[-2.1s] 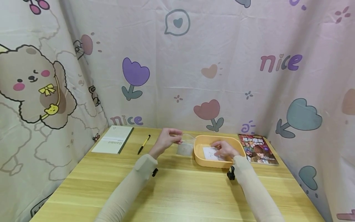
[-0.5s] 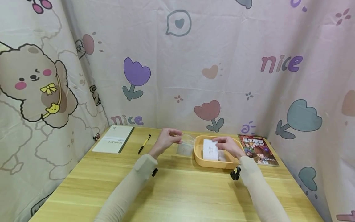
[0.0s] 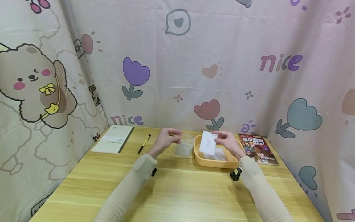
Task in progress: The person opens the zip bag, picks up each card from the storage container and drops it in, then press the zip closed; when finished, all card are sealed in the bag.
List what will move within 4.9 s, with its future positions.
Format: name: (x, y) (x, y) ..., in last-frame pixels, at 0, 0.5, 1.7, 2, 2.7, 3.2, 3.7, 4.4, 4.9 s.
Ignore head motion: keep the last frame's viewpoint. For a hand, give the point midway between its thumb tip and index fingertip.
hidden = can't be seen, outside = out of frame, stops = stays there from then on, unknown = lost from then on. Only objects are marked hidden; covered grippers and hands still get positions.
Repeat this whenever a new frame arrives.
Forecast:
white paper card: (209, 143) (207, 134) (195, 125) (193, 127) (188, 135) (187, 140) (185, 146) hidden hidden
right hand: (211, 137) (212, 130) (201, 123) (198, 125) (193, 131) (192, 135) (190, 138) (198, 137) (204, 140)

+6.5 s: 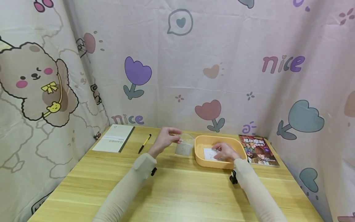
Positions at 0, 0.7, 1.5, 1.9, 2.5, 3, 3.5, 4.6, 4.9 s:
white paper card: (212, 154) (213, 152) (211, 144) (210, 137) (205, 131) (199, 127) (195, 126) (188, 138) (187, 142)
right hand: (211, 155) (213, 149) (214, 139) (214, 132) (210, 127) (203, 122) (199, 122) (190, 132) (190, 135)

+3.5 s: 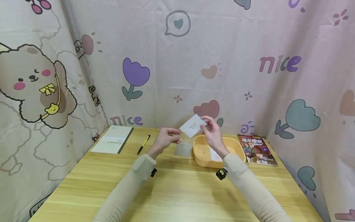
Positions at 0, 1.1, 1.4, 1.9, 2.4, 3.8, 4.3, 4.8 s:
white paper card: (193, 126) (187, 138) (186, 142) hidden hidden hidden hidden hidden
right hand: (198, 122) (189, 132) (188, 136) (189, 137) (194, 139) (217, 152) stops

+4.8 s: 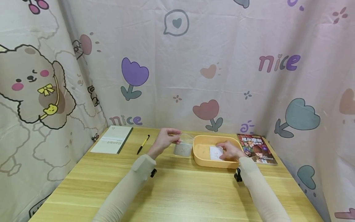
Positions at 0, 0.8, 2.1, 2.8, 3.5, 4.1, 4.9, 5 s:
white paper card: (217, 154) (217, 154) (215, 152) (216, 149) (210, 138) (204, 128) (194, 127) (192, 127)
right hand: (216, 154) (212, 153) (209, 154) (211, 142) (209, 131) (207, 122) (197, 122) (195, 123)

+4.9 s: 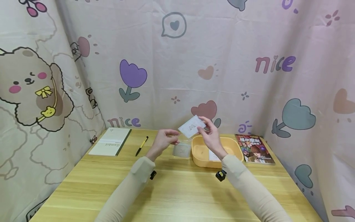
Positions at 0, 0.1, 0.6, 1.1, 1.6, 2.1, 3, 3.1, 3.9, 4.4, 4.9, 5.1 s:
white paper card: (192, 126) (190, 127) (186, 134) (184, 139) (183, 145) hidden hidden hidden hidden hidden hidden hidden
right hand: (195, 123) (194, 124) (188, 130) (186, 134) (187, 137) (191, 137) (209, 147) (210, 148) (216, 155) (215, 156) (214, 152) (213, 149)

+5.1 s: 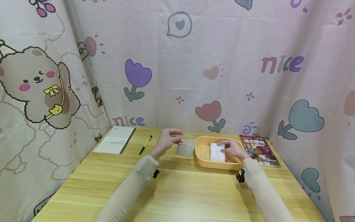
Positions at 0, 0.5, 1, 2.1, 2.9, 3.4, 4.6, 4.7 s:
white paper card: (217, 152) (214, 145) (211, 142) (206, 132) (197, 127) (193, 130) (189, 141) (189, 142)
right hand: (217, 150) (214, 140) (213, 136) (209, 126) (201, 123) (195, 125) (191, 136) (191, 136)

